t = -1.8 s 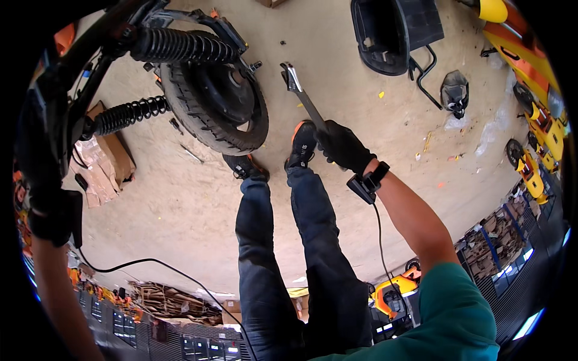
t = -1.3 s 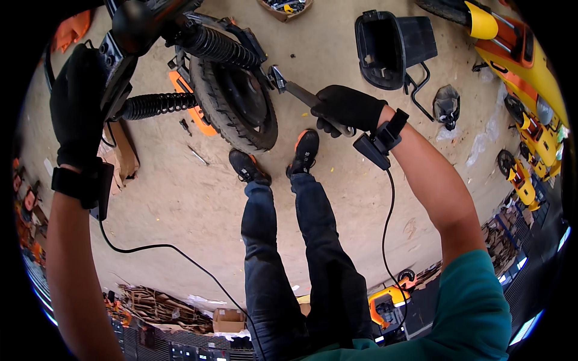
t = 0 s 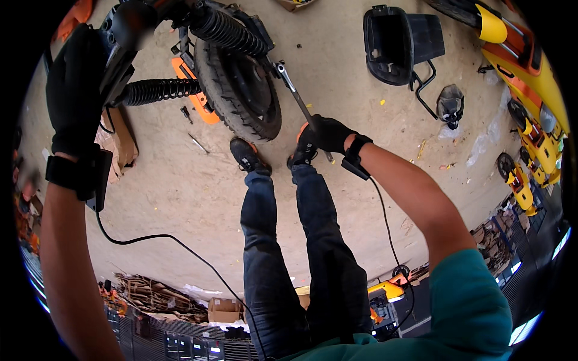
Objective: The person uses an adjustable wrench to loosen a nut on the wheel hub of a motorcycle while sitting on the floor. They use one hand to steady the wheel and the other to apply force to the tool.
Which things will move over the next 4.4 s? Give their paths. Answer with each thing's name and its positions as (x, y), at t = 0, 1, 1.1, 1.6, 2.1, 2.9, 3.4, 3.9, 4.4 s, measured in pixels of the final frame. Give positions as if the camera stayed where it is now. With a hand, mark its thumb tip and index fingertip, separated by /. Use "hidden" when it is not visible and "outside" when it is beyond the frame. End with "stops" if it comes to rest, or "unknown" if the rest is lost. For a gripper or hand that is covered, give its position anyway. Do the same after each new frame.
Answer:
large adjustable wrench: (303, 108) (315, 87) (314, 86) (299, 110) (302, 98) (300, 96) (321, 109) (318, 97) (302, 97)
left hand: (91, 62)/(85, 34) (89, 51)/(92, 36) (87, 47)/(95, 39) (97, 53)/(94, 30) (86, 63)/(84, 36) (79, 75)/(72, 47) (80, 84)/(66, 61) (82, 75)/(76, 57) (77, 80)/(64, 58)
right hand: (305, 134)/(311, 129) (322, 100)/(330, 107) (319, 100)/(328, 106) (301, 139)/(306, 135) (306, 124)/(315, 125) (311, 116)/(315, 113) (331, 133)/(333, 139) (327, 119)/(334, 123) (310, 131)/(316, 128)

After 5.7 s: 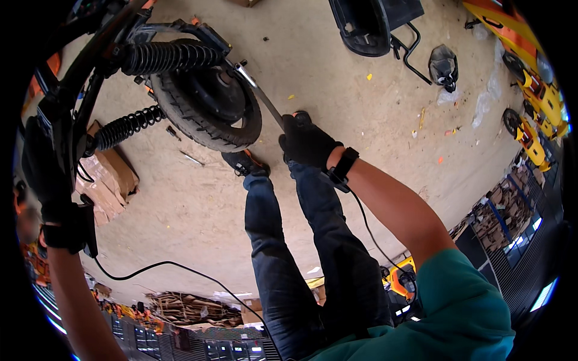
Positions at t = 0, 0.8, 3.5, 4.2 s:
large adjustable wrench: (268, 105) (306, 91) (311, 88) (279, 74)
left hand: (58, 137)/(39, 120) (52, 131)/(38, 114) (46, 123)/(35, 116) (30, 120)/(49, 126)
right hand: (282, 137)/(286, 130) (305, 105)/(317, 99) (319, 107)/(324, 99) (300, 81)/(311, 88)

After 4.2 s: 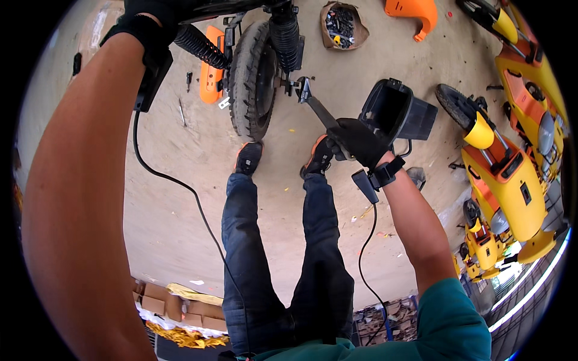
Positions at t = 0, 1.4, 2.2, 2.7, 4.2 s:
large adjustable wrench: (322, 114) (311, 111) (294, 126) (310, 129) (313, 121)
metal axle nut: (296, 85) (299, 82) (297, 82) (298, 77) (308, 78)
right hand: (331, 128)/(332, 137) (310, 125)/(315, 136) (286, 155)/(295, 148) (312, 156)/(313, 152) (316, 147)/(317, 153)

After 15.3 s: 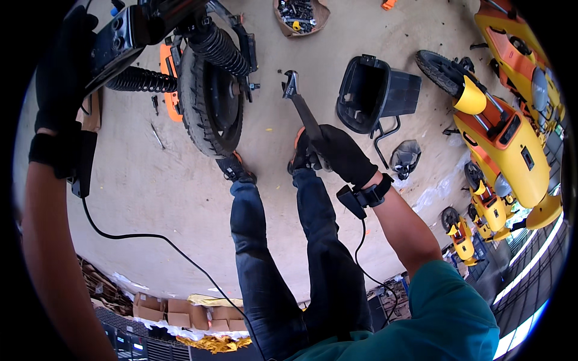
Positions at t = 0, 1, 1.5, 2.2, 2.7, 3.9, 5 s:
large adjustable wrench: (306, 116) (210, 120) (229, 169) (245, 219) (293, 206) (283, 178) (300, 123)
black plastic seat bucket: (376, 94) (376, 94) (376, 94) (376, 94) (371, 92) (300, 186) (314, 187)
right hand: (311, 143)/(314, 143) (224, 156)/(216, 146) (250, 211)/(239, 195) (294, 221)/(283, 209) (368, 89)/(376, 92) (315, 168)/(313, 174) (297, 139)/(289, 138)

